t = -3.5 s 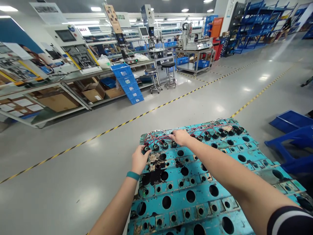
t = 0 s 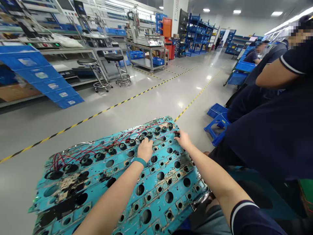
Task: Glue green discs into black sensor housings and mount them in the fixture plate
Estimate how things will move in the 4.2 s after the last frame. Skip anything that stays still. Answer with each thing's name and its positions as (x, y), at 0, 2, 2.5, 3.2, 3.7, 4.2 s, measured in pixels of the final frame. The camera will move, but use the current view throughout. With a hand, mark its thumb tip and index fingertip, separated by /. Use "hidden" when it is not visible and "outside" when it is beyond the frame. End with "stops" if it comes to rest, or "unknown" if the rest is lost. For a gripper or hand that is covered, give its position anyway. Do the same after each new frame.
black sensor housing with red wire: hidden outside outside outside (252, 234) (173, 139)
right hand: (174, 136)/(177, 134) outside outside outside outside/(241, 223) (169, 140)/(171, 137)

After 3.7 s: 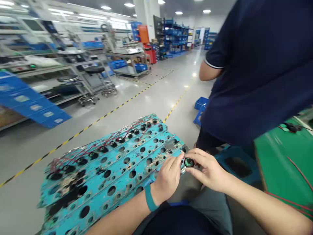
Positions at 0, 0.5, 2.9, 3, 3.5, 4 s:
black sensor housing with red wire: (189, 162) (155, 131) hidden hidden (153, 132) (153, 132)
black sensor housing with red wire: hidden hidden outside outside (162, 159) (146, 133)
left hand: (178, 165)/(186, 154) (133, 143)/(136, 143) (210, 189)/(226, 184) (227, 207)/(252, 207) (161, 172)/(169, 167) (127, 146)/(131, 144)
right hand: (188, 169)/(182, 158) (152, 132)/(153, 129) outside outside/(295, 200) (163, 165)/(161, 155) (146, 137)/(148, 133)

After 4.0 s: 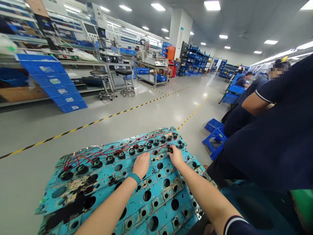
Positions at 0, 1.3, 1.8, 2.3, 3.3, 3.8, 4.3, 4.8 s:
black sensor housing with red wire: hidden outside outside outside (196, 220) (165, 200) (154, 199) (161, 156)
right hand: (166, 153)/(168, 148) outside outside unknown

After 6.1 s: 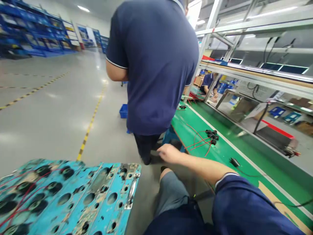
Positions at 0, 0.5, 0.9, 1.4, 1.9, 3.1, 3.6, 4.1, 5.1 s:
black sensor housing with red wire: hidden (210, 130) (197, 129) (131, 199) outside hidden hidden hidden outside
black sensor housing with red wire: hidden hidden hidden hidden hidden hidden (214, 137) (202, 134) outside
right hand: (150, 163)/(149, 160) (206, 130)/(206, 128) (196, 133)/(194, 130) (132, 209)/(121, 203) outside (143, 174)/(141, 170) (210, 136)/(210, 134) (198, 139)/(195, 134) outside

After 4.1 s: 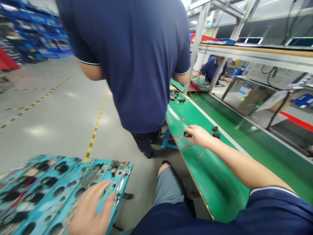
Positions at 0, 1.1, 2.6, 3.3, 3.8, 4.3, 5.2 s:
black sensor housing with red wire: (188, 134) outside hidden hidden hidden outside outside
black sensor housing with red wire: hidden hidden (216, 128) (206, 126) (142, 180) outside outside
right hand: (188, 138)/(185, 133) outside (214, 129)/(215, 126) (207, 130)/(203, 125) (138, 194)/(134, 181) outside outside

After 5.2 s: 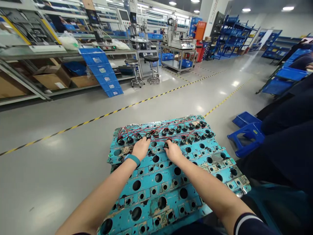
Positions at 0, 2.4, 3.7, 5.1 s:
black sensor housing with red wire: hidden outside (157, 146) hidden
left hand: (145, 144)/(148, 145) outside (136, 148)/(137, 149) unknown
right hand: (166, 148)/(166, 143) outside (155, 150)/(159, 147) (232, 202)/(231, 198)

